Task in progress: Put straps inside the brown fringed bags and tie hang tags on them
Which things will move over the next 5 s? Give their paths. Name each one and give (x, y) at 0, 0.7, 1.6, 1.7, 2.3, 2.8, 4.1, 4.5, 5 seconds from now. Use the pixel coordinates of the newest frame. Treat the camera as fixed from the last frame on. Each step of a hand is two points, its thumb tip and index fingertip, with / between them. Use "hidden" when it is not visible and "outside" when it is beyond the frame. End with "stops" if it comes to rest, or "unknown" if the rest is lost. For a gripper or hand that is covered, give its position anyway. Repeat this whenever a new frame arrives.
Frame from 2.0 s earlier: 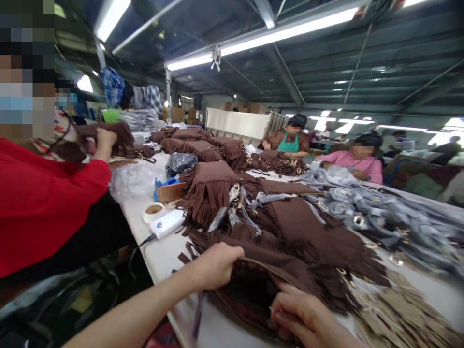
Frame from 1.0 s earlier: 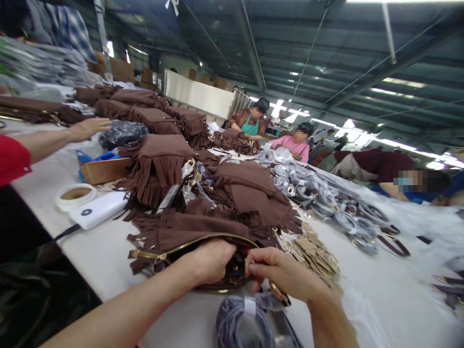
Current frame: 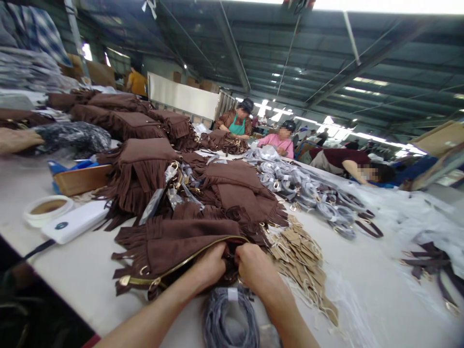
brown fringed bag: (185, 251) (188, 250) (179, 243) (178, 241) (177, 244) (178, 245) (183, 250) (193, 252) (195, 254)
coiled strap in plastic wrap: (231, 320) (231, 320) (231, 320) (231, 320) (231, 320) (231, 320) (202, 287) hidden hidden
right hand: (245, 261)/(236, 264) (244, 261)/(236, 256) (234, 248)/(234, 251) (233, 243)/(231, 247) (234, 237)/(233, 242) (231, 240)/(230, 247) (213, 309)/(210, 293) (202, 274)/(201, 267) (215, 298)/(196, 277)

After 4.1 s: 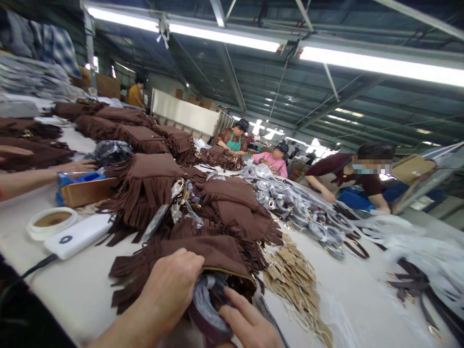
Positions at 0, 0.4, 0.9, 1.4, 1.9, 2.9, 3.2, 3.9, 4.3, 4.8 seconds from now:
brown fringed bag: (190, 268) (199, 270) (199, 272) (199, 267) (198, 272) (185, 267) (181, 264) (181, 265) (179, 263) (183, 258)
left hand: (194, 267)/(202, 272) (158, 281)/(172, 277) (129, 326)/(162, 299) (122, 337)/(158, 295) (139, 315)/(156, 301) (216, 308)/(231, 308) (225, 295)/(238, 297) (238, 312)/(248, 309) (235, 308)/(244, 309) (234, 309)/(245, 309)
right hand: (217, 332)/(214, 314) (204, 294)/(203, 286) (217, 320)/(199, 297) (167, 302)/(157, 306) outside/(152, 343) (275, 310)/(272, 327) (283, 326)/(275, 325) outside (347, 333)/(340, 343) (312, 289)/(307, 286)

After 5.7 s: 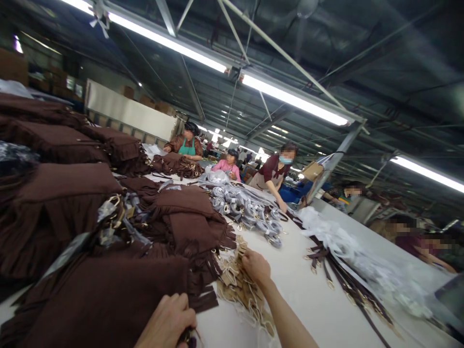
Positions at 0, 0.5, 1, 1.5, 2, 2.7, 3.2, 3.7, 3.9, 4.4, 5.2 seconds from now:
brown fringed bag: (109, 300) (107, 310) (107, 310) (107, 310) (107, 310) (118, 307) (114, 307) (109, 307) (108, 312) (106, 309) (104, 310)
kraft hang tag with string: (241, 247) (266, 242) (270, 244) (276, 279) (232, 345) outside outside outside outside hidden hidden
left hand: outside/(193, 336) (205, 313)/(218, 297) (248, 310)/(254, 284) (234, 320)/(230, 329) (220, 296)/(220, 302) (192, 334)/(203, 323) unknown
right hand: (247, 257)/(244, 263) (270, 239)/(271, 245) (281, 244)/(278, 247) (279, 273)/(279, 279) (222, 304)/(221, 314) (214, 308)/(216, 320) unknown

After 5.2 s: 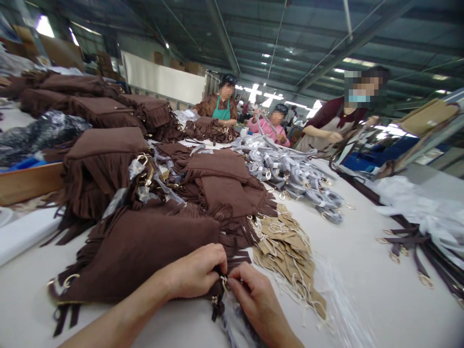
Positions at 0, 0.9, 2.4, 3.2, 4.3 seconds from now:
kraft hang tag with string: hidden hidden (239, 289) (235, 266) (197, 212)
left hand: (213, 277)/(223, 280) (227, 257)/(229, 263) (222, 257)/(222, 256) (234, 270)/(237, 271) (200, 218)/(197, 217)
right hand: (231, 279)/(230, 289) (227, 267)/(227, 278) (248, 306)/(231, 276) (245, 270)/(241, 276) (228, 297)/(231, 292)

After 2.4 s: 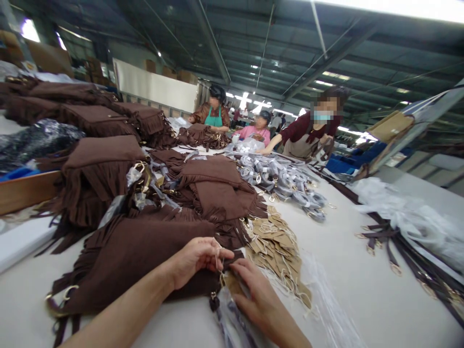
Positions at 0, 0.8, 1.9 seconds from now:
kraft hang tag with string: (233, 284) (230, 264) (194, 215)
left hand: (217, 256)/(217, 256) (229, 267)/(231, 269) (197, 220)/(193, 220)
right hand: (242, 300)/(226, 274) (239, 267)/(235, 272) (224, 295)/(226, 289)

